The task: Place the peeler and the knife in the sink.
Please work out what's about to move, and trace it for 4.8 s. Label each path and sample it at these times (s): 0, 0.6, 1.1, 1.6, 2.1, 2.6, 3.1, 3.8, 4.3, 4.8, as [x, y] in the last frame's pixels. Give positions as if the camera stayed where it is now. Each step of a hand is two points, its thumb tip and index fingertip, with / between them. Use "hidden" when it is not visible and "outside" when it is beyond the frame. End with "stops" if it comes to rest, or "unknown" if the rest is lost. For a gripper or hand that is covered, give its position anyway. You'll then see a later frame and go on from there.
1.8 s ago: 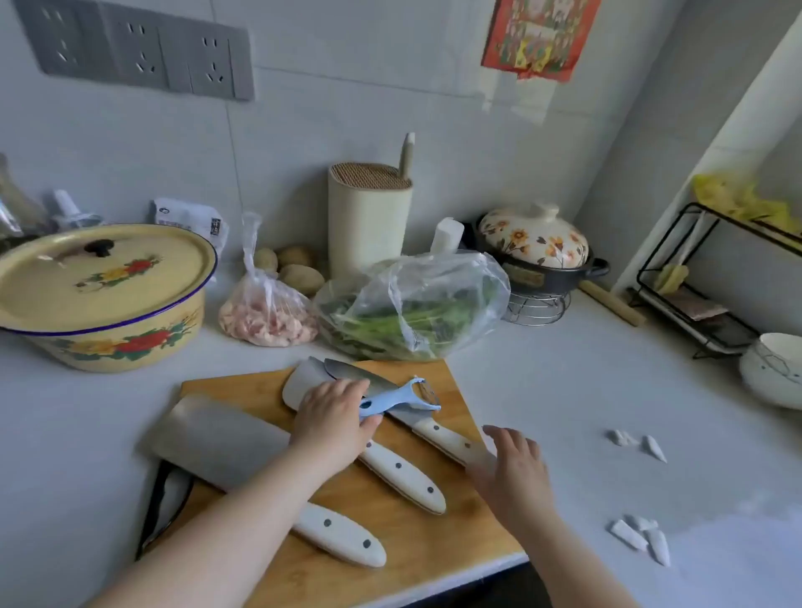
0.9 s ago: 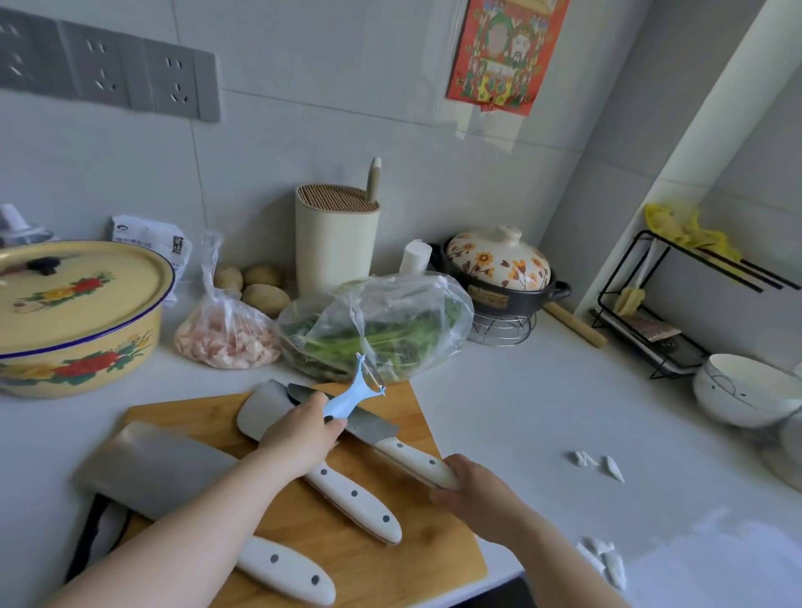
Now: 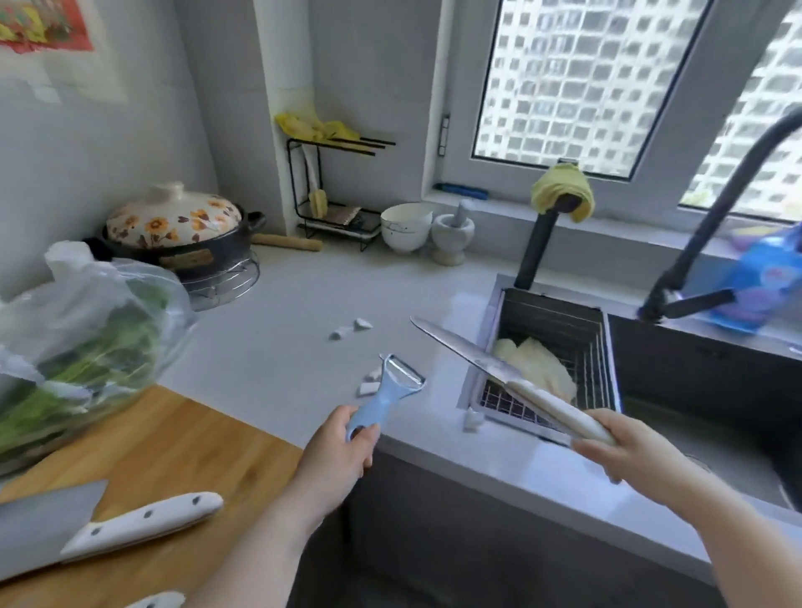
light blue peeler: [386, 395] [644, 375] [673, 384] [661, 413] [658, 442] [637, 433] stops
pointed knife with white handle: [511, 379] [785, 392] [732, 424] [660, 410] [653, 416] [649, 416] [674, 410] stops
large cleaver with white handle: [157, 602] [157, 602] [157, 602] [157, 602] [157, 602] [157, 602] [157, 602] [157, 602] [157, 602] outside
small rounded cleaver with white handle: [69, 533] [69, 533] [69, 533] [69, 533] [69, 533] [69, 533] [69, 533] [69, 533] [69, 533] [29, 543]
left hand: [373, 419]/[379, 421] [626, 393]/[638, 398] [658, 397]/[671, 397] [648, 427]/[656, 424] [634, 449]/[641, 449] [626, 438]/[609, 430] [655, 400]/[666, 397] [404, 479]/[411, 466] outside outside
right hand: [565, 443]/[562, 433] outside [781, 468]/[787, 459] [712, 435]/[697, 422] [709, 436]/[706, 428] [693, 438]/[693, 413] [723, 424]/[723, 408] [544, 423]/[544, 400] [163, 525]/[143, 495] [112, 547]/[99, 516]

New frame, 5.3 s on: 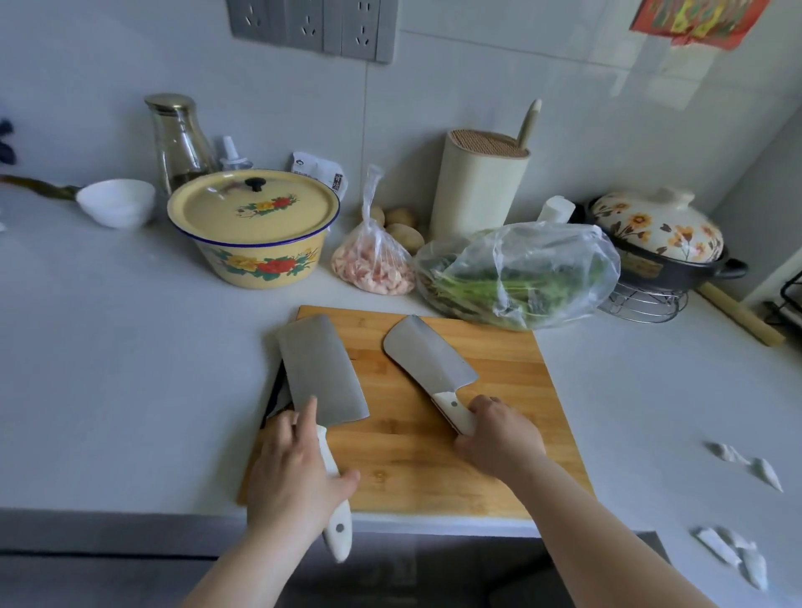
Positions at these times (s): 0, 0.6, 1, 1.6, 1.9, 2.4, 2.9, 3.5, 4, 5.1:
large cleaver with white handle: [326, 395] [305, 387] [446, 367] outside outside outside outside outside outside outside
small rounded cleaver with white handle: [439, 376] [459, 376] [671, 438] hidden hidden hidden hidden hidden hidden outside
left hand: [359, 457]/[309, 383] [295, 447]/[258, 377] [419, 415]/[424, 336] outside unknown
right hand: [458, 428]/[466, 397] [477, 434]/[481, 411] [680, 549]/[682, 542] unknown

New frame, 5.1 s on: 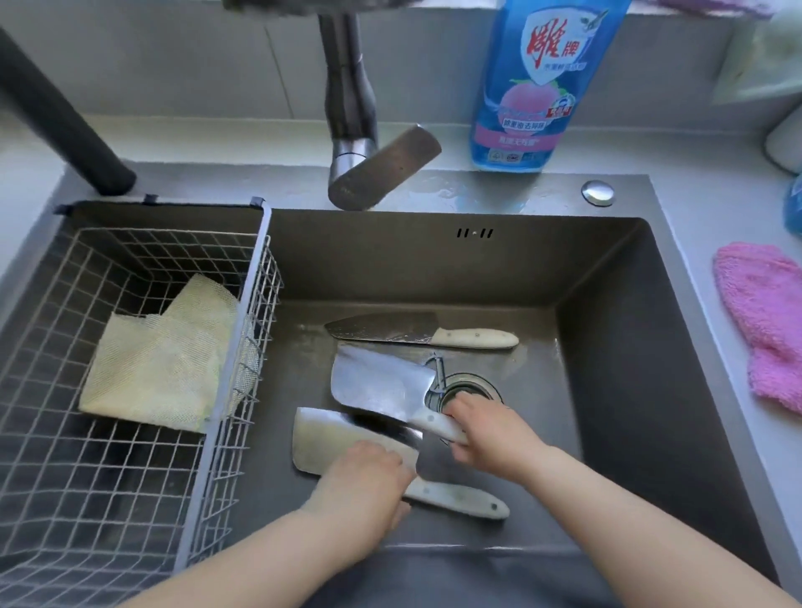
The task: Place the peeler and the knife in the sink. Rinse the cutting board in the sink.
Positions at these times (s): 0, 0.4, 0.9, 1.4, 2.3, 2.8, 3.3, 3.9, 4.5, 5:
large cleaver with white handle: [376, 451] [383, 466] stops
small rounded cleaver with white handle: [401, 395] [382, 407] stops
left hand: [413, 479]/[412, 467] [256, 442]/[248, 383] [248, 445]/[244, 378] [179, 501]/[198, 437] unknown
right hand: [452, 430]/[448, 408] [440, 427]/[430, 411] [423, 433]/[416, 401] [392, 413]/[391, 382] outside outside outside unknown

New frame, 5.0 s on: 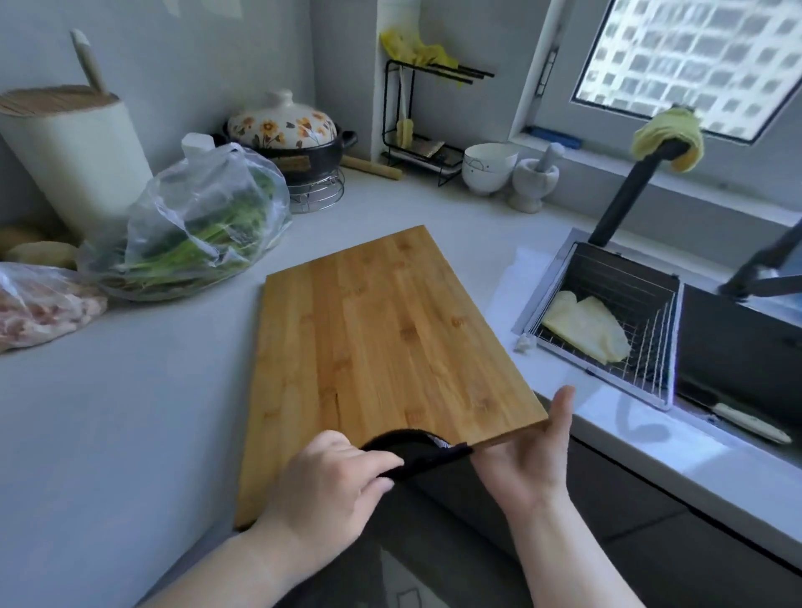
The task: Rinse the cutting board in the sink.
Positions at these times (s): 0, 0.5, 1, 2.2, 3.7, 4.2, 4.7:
wooden cutting board with black handle: [376, 357] [426, 346] [581, 343] outside outside [789, 378] [764, 403]
left hand: [390, 484]/[400, 485] [418, 324]/[424, 312] [457, 202]/[444, 200] outside [664, 361]/[676, 335] stops
right hand: [565, 379]/[480, 357] [518, 358]/[510, 356] outside/[799, 294] outside outside outside outside

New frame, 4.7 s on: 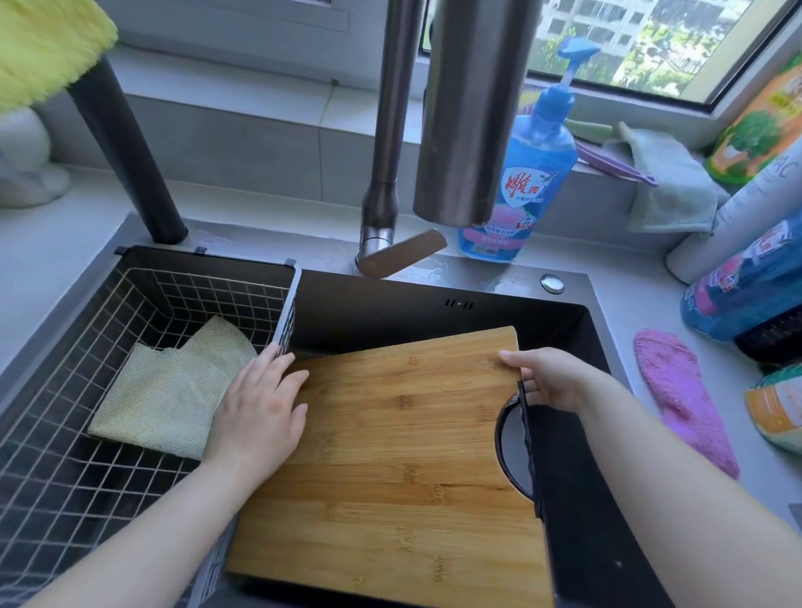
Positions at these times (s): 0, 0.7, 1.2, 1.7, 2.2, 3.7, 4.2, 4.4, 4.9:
wooden cutting board with black handle: [401, 466] [390, 474] [388, 477] [388, 477] [388, 477] [385, 475] [388, 479] [395, 476] [426, 483]
left hand: [289, 420]/[291, 382] [288, 426]/[295, 386] [282, 433]/[291, 388] [288, 380]/[277, 326] [290, 382]/[279, 327] [303, 400]/[300, 345] [302, 397]/[301, 347] [301, 392]/[301, 341] [370, 437]/[364, 373]
right hand: [493, 355]/[489, 369] [495, 411]/[508, 423] [498, 361]/[511, 343] [419, 249]/[421, 246] [422, 255]/[423, 254] [519, 493]/[513, 496] [497, 472]/[500, 481] [504, 474]/[492, 461] [528, 490]/[510, 457]

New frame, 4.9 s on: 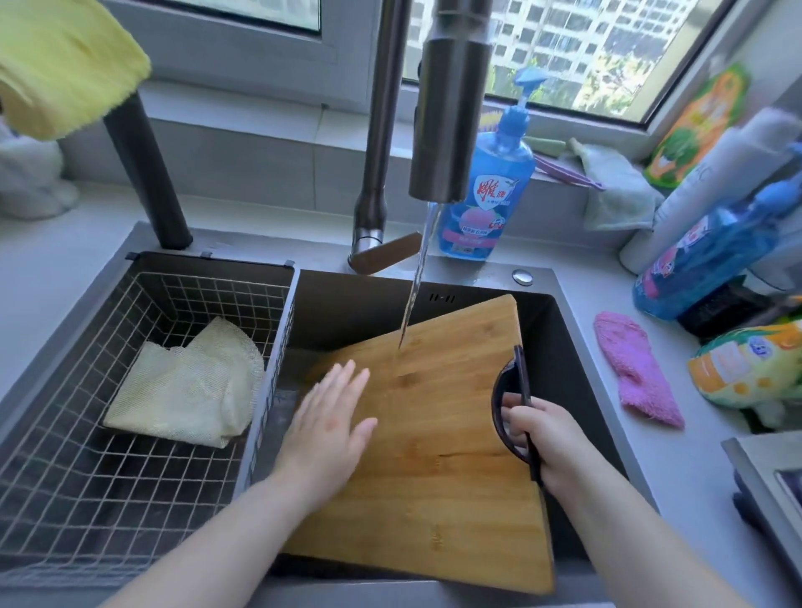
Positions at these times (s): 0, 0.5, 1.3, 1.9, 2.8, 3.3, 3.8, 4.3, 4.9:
wooden cutting board with black handle: [420, 445] [461, 440] [472, 450] [487, 459] [467, 435] [477, 446] [490, 443] [511, 429] [384, 436]
left hand: [371, 401]/[363, 348] [386, 383]/[356, 358] [458, 439]/[443, 385] [390, 401]/[368, 373] [459, 402]/[450, 357] [474, 456]/[459, 400] [348, 396]/[331, 399] [356, 357]/[349, 383] [232, 352]/[223, 396]
right hand: [506, 435]/[490, 412] [582, 483]/[532, 429] [586, 484]/[541, 445] [608, 514]/[557, 465] [602, 504]/[549, 453] [595, 499]/[544, 440] [615, 503]/[566, 443] [662, 413]/[641, 436] [529, 405]/[543, 423]

